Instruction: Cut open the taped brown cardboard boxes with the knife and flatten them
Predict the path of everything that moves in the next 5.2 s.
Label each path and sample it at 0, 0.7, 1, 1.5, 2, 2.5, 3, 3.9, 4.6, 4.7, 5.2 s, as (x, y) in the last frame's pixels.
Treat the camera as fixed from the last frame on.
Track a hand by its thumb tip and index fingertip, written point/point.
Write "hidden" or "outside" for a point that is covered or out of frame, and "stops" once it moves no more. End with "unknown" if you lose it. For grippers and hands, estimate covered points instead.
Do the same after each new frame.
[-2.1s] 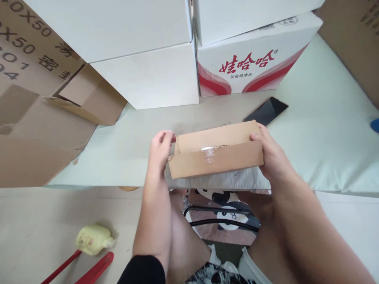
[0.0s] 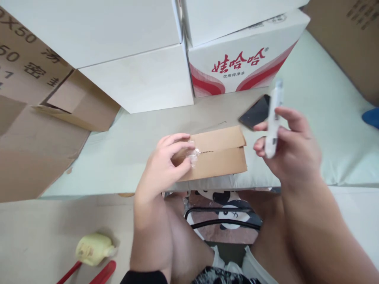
white utility knife: (274, 118) (244, 165) (237, 159) (230, 159) (232, 154) (232, 160) (224, 156) (234, 156) (232, 157) (230, 158) (228, 161)
right hand: (274, 131)/(270, 114) (224, 158)/(230, 159) (206, 153)/(215, 164) (202, 154)/(213, 165) (206, 152)/(214, 158) (209, 162)/(214, 157) (208, 150)/(212, 150) (215, 156)/(214, 156) (214, 158)/(211, 160) (212, 159)/(210, 162) (212, 159)/(210, 165)

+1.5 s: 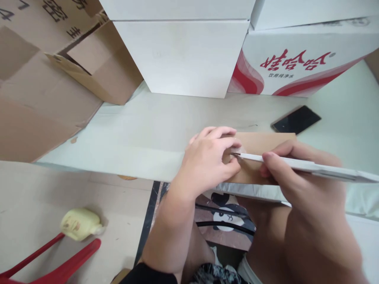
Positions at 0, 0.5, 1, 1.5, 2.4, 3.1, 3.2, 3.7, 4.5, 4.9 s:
white utility knife: (305, 166) (308, 161) (316, 169) (316, 162) (306, 163) (301, 165) (298, 165) (299, 168) (311, 168) (307, 167)
right hand: (260, 153)/(268, 168) (263, 152)/(269, 161) (277, 165)/(277, 160) (300, 151)/(281, 152) (272, 158)/(270, 158) (269, 160)/(265, 162) (268, 161)/(265, 164) (271, 161)/(267, 167) (277, 161)/(277, 164) (275, 160)/(272, 165)

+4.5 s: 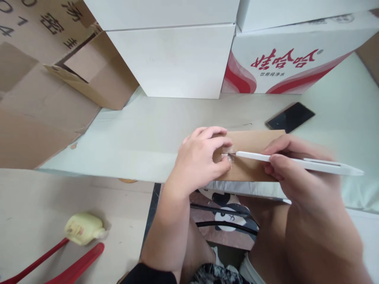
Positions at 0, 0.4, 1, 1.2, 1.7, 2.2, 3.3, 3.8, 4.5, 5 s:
white utility knife: (296, 163) (293, 163) (294, 160) (289, 162) (283, 166) (298, 161) (299, 165) (299, 166) (300, 170) (300, 171)
left hand: (223, 156)/(232, 148) (223, 156)/(231, 148) (223, 156)/(231, 148) (224, 155)/(231, 149) (223, 155)/(231, 149) (223, 156)/(231, 149) (226, 154)/(231, 149) (226, 155)/(231, 149) (227, 153)/(231, 149) (229, 151)/(231, 149)
right hand: (266, 158)/(265, 161) (263, 158)/(261, 163) (264, 156)/(264, 160) (261, 157)/(261, 161) (257, 161)/(258, 166) (269, 154)/(270, 161) (267, 157)/(267, 165) (268, 158)/(268, 167) (267, 159)/(267, 168) (268, 162)/(266, 169)

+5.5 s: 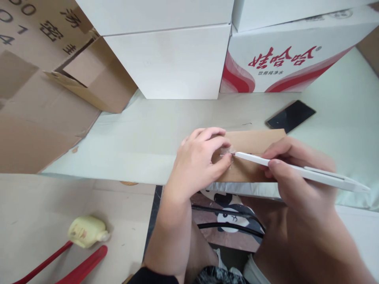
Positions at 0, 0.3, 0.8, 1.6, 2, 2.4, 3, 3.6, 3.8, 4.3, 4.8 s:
small brown cardboard box: (245, 157) (245, 157) (244, 157) (244, 157) (245, 157) (246, 156) (246, 166) (241, 167) (242, 169) (245, 168) (244, 167)
white utility knife: (300, 171) (300, 170) (306, 167) (296, 164) (298, 164) (329, 164) (295, 137) hidden hidden hidden hidden
left hand: (227, 152)/(230, 151) (227, 152)/(230, 150) (224, 154)/(230, 149) (224, 156)/(230, 149) (225, 157)/(231, 148) (225, 156)/(230, 148) (202, 160)/(222, 146) (199, 156)/(214, 140) (198, 155)/(212, 140) (209, 153)/(219, 144) (212, 142)/(209, 136)
right hand: (266, 162)/(265, 170) (267, 161)/(266, 169) (273, 158)/(273, 168) (267, 157)/(271, 169) (272, 158)/(274, 170) (297, 156)/(293, 165) (286, 143)/(286, 137) (286, 158)/(280, 141) (287, 162)/(283, 148) (288, 145)/(271, 139) (294, 136)/(271, 136)

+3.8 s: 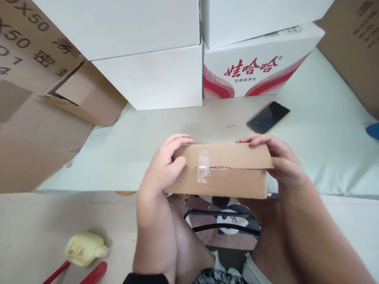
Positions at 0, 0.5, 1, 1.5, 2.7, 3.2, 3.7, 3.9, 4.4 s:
small brown cardboard box: (219, 170) (221, 169) (220, 167) (208, 156) (208, 158) stops
left hand: (180, 161)/(193, 145) (187, 158)/(196, 149) (190, 148)/(188, 143) (171, 133)/(169, 139) (176, 132)/(171, 142) (174, 135)/(174, 143) stops
right hand: (257, 160)/(252, 147) (254, 145)/(245, 141) (258, 137)/(245, 137) (249, 144)/(246, 138) (250, 155)/(251, 162) stops

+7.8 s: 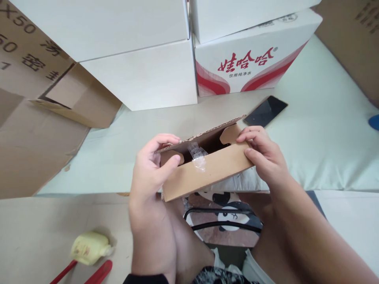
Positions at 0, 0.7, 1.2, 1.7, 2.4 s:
small brown cardboard box: (205, 160) (208, 160) (207, 160) (212, 160) (217, 152)
left hand: (180, 155)/(178, 146) (172, 151)/(179, 144) (171, 147)/(173, 144) (172, 138)/(173, 144) (181, 141)/(174, 132)
right hand: (243, 149)/(236, 145) (233, 178)/(231, 144) (234, 180)/(234, 139) (237, 180)/(232, 146) (243, 173)/(245, 144)

